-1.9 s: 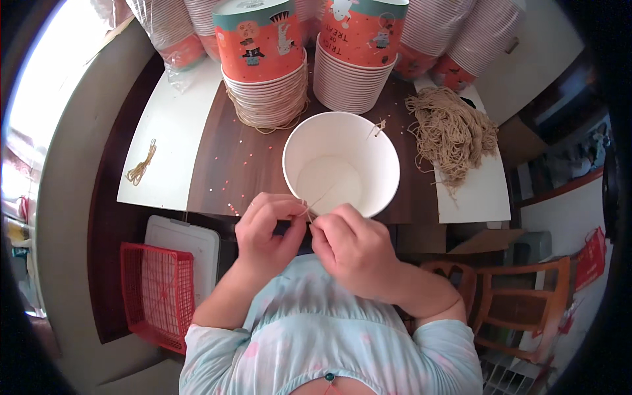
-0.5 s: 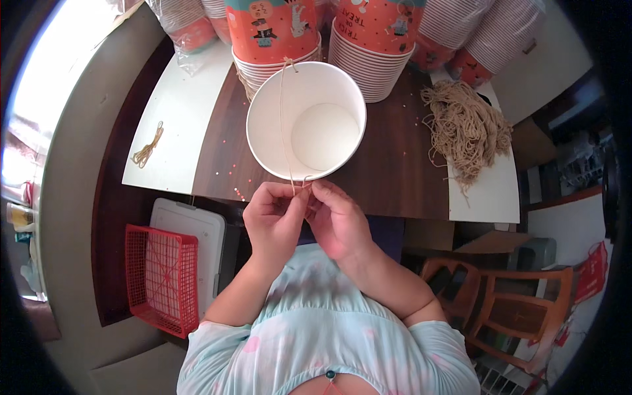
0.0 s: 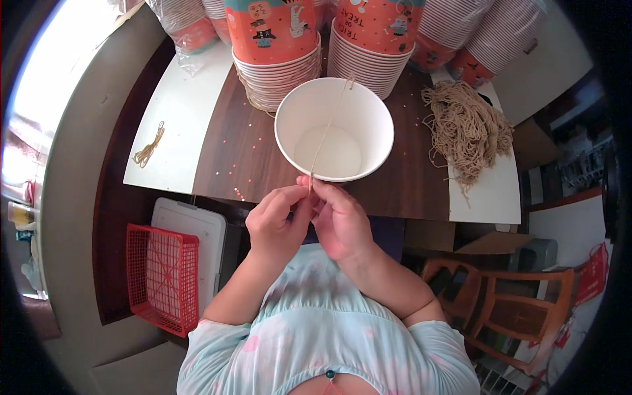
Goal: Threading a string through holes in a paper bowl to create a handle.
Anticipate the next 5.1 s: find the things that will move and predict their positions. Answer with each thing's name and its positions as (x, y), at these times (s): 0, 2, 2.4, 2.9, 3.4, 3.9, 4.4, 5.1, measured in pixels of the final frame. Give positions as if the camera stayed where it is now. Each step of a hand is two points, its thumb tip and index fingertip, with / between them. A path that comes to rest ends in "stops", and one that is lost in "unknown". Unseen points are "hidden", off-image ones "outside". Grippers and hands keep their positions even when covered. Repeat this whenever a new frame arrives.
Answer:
orange Halloween paper bowl: (334, 129) (321, 125) (337, 115) (354, 117) (326, 122) (309, 151) outside (273, 12)
orange Halloween paper bowl: (377, 24) (377, 24) (377, 24) (377, 24) (377, 24) (377, 24) (377, 24) (375, 7)
piece of tan twine: (325, 135) (283, 137) (343, 152) (358, 126) (339, 123) (329, 149) hidden hidden
left hand: (307, 195)/(303, 190) (313, 186)/(314, 181) (342, 167)/(340, 164) (361, 178)/(365, 171) (341, 141)/(350, 152) (325, 249)/(329, 233) (160, 7)/outside (272, 58)/(219, 29)
right hand: (323, 181)/(307, 176) (327, 191)/(332, 181) (338, 183)/(345, 177) (354, 183)/(360, 174) (321, 203)/(325, 197) (345, 116)/(348, 113) outside (386, 5)/outside

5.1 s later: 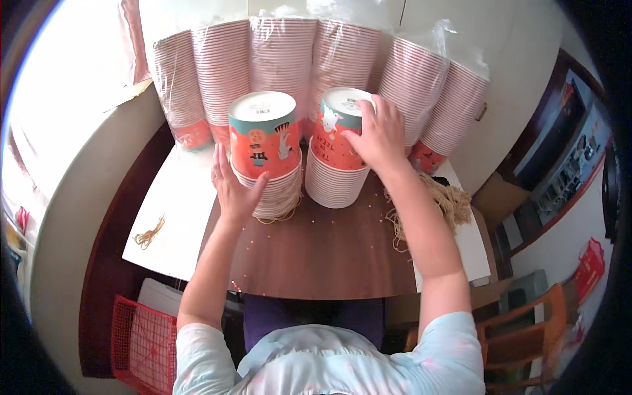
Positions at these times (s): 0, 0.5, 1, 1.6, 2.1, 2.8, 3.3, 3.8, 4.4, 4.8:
orange Halloween paper bowl: (342, 130) (383, 45) (326, 230) (325, 240) (325, 240) (324, 243) (332, 250) stops
piece of tan twine: hidden hidden hidden (379, 199) (340, 238) (309, 219) (305, 230) (302, 229) (308, 236) (310, 241)
left hand: (262, 174)/(222, 145) (344, 165)/(312, 130) (286, 226)/(296, 215) (294, 232)/(294, 216) (335, 246)/(333, 237) (288, 225)/(287, 206) (283, 228)/(293, 224) (285, 229)/(296, 226) (293, 229)/(296, 228) (304, 235)/(306, 243)
right hand: (350, 127)/(363, 102) (411, 29)/(432, 29) (381, 240)/(384, 236) (380, 205)/(379, 202) (345, 243)/(348, 236) (315, 221)/(317, 221) (310, 230)/(313, 231) (309, 229)/(312, 231) (314, 236)/(316, 233) (318, 244)/(319, 239)

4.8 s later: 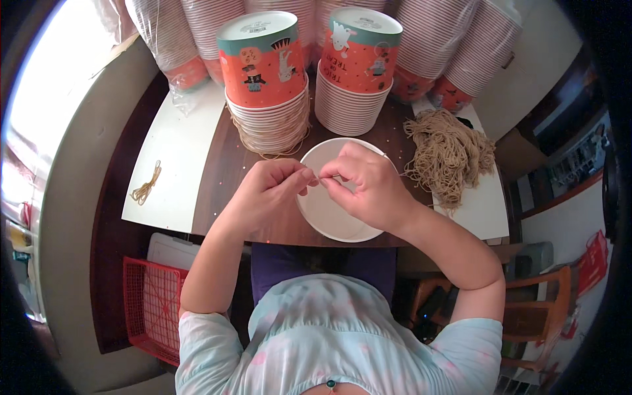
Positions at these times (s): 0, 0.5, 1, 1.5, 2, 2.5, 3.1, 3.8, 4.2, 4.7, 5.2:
orange Halloween paper bowl: (346, 191) (346, 191) (346, 191) (346, 190) (351, 190) (353, 191) (355, 192) (342, 177) (325, 153) stops
piece of tan twine: (319, 179) (321, 182) (385, 161) (380, 157) (379, 153) (383, 155) (383, 155) (304, 196) (307, 199) stops
left hand: (311, 172)/(314, 181) (312, 183)/(312, 186) (285, 166)/(290, 158) (294, 166)/(300, 160) (298, 174)/(307, 165) (299, 173)/(308, 167) (303, 173)/(313, 167) (292, 199)/(291, 198) (298, 216)/(300, 216) (305, 216)/(311, 216) (312, 227)/(307, 214)
right hand: (329, 183)/(330, 177) (329, 189)/(333, 183) (321, 170)/(325, 170) (318, 167)/(321, 167) (318, 166)/(320, 166) (323, 168)/(327, 168) (322, 168)/(326, 169) (345, 244)/(351, 204) (343, 194)/(353, 187) (323, 230)/(323, 225) (315, 213)/(316, 211)

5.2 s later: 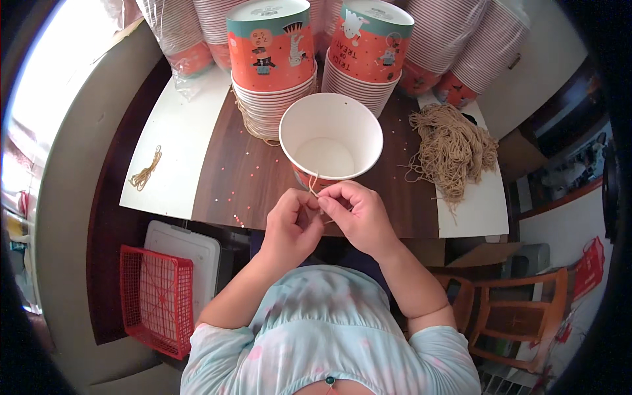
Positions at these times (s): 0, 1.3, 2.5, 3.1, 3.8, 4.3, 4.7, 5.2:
orange Halloween paper bowl: (331, 140) (308, 143) (298, 141) (289, 143) (291, 143) (291, 143) (281, 146) (278, 146)
piece of tan twine: (313, 188) (302, 196) (307, 192) (302, 194) (306, 195) (305, 196) (301, 200) (299, 196)
left hand: (317, 215)/(313, 201) (299, 201)/(303, 203) (301, 195)/(300, 194) (297, 196)/(299, 199) (298, 201)/(297, 201) (299, 203)/(296, 198) (298, 203)/(298, 203) (293, 200)/(294, 201)
right hand: (321, 200)/(322, 198) (309, 197)/(297, 194) (312, 191)/(312, 188) (321, 195)/(321, 186) (324, 202)/(322, 188) (321, 198)/(324, 195) (304, 202)/(300, 194) (307, 193)/(298, 192)

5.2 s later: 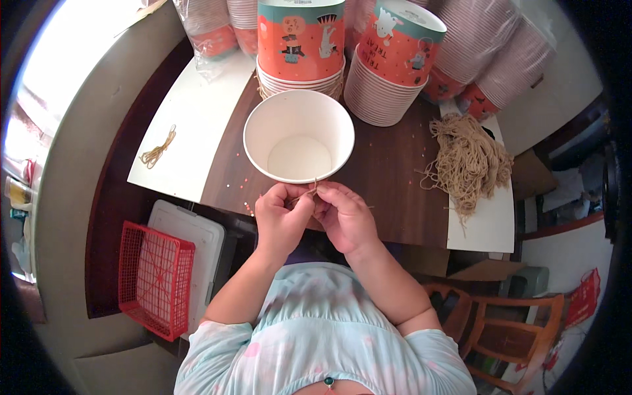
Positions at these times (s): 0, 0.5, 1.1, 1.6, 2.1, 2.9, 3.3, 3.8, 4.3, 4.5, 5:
orange Halloween paper bowl: (298, 136) (300, 137) (301, 134) (300, 136) (300, 136) (299, 136) (298, 137) (299, 145) (326, 139) (342, 142) (386, 162)
piece of tan twine: (314, 190) (315, 190) (316, 186) (315, 185) (315, 188) (315, 188) (313, 194) (321, 219) (322, 209) (332, 212) (319, 211)
left hand: (308, 194)/(309, 194) (310, 192)/(308, 194) (312, 194)/(307, 188) (315, 197)/(311, 188) (312, 197)/(309, 192) (305, 199)/(302, 198) (307, 207)/(309, 207) (320, 242)/(317, 246) (315, 235)/(315, 239) (317, 237)/(322, 237) (232, 209)/(237, 222)
right hand: (323, 187)/(314, 186) (325, 185)/(317, 183) (326, 181)/(319, 182) (327, 183)/(319, 184) (326, 184)/(317, 184) (330, 177)/(337, 176) (332, 192)/(341, 175) (312, 196)/(316, 191) (328, 184)/(332, 181) (343, 187)/(349, 181) (414, 214)/(420, 194)

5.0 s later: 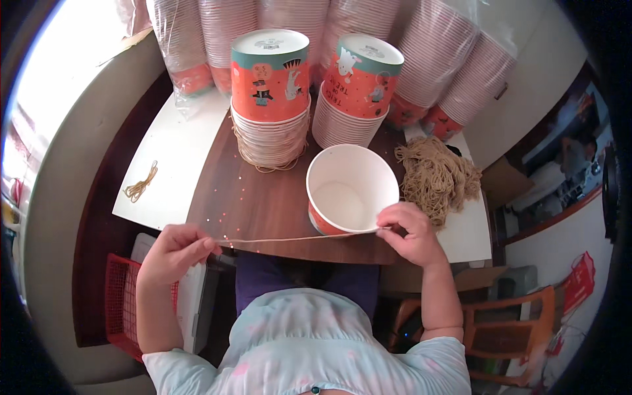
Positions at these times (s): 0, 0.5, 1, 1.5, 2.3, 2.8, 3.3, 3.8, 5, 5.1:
orange Halloween paper bowl: (352, 191) (349, 190) (349, 190) (349, 190) (349, 190) (357, 193) (360, 202) (360, 203) (341, 191) (342, 191)
piece of tan twine: (291, 239) (379, 238) (379, 237) (378, 242) (338, 199) (338, 171) (325, 185) (323, 185) (366, 168) (366, 166)
left hand: (214, 240)/(219, 252) (326, 189)/(326, 201) (332, 196)/(328, 211) (329, 188)/(333, 202) (329, 202)/(329, 206) (319, 181)/(319, 168) (309, 184)/(312, 180) (312, 182)/(316, 181) (312, 227)/(319, 225) (311, 225)/(319, 222)
right hand: (380, 235)/(383, 216) (348, 187)/(339, 186) (354, 199)/(349, 159) (338, 195)/(335, 188) (345, 204)/(347, 199) (342, 173)/(342, 174) (332, 185)/(333, 186) (331, 184)/(330, 185) (347, 233)/(350, 225) (344, 233)/(346, 226)

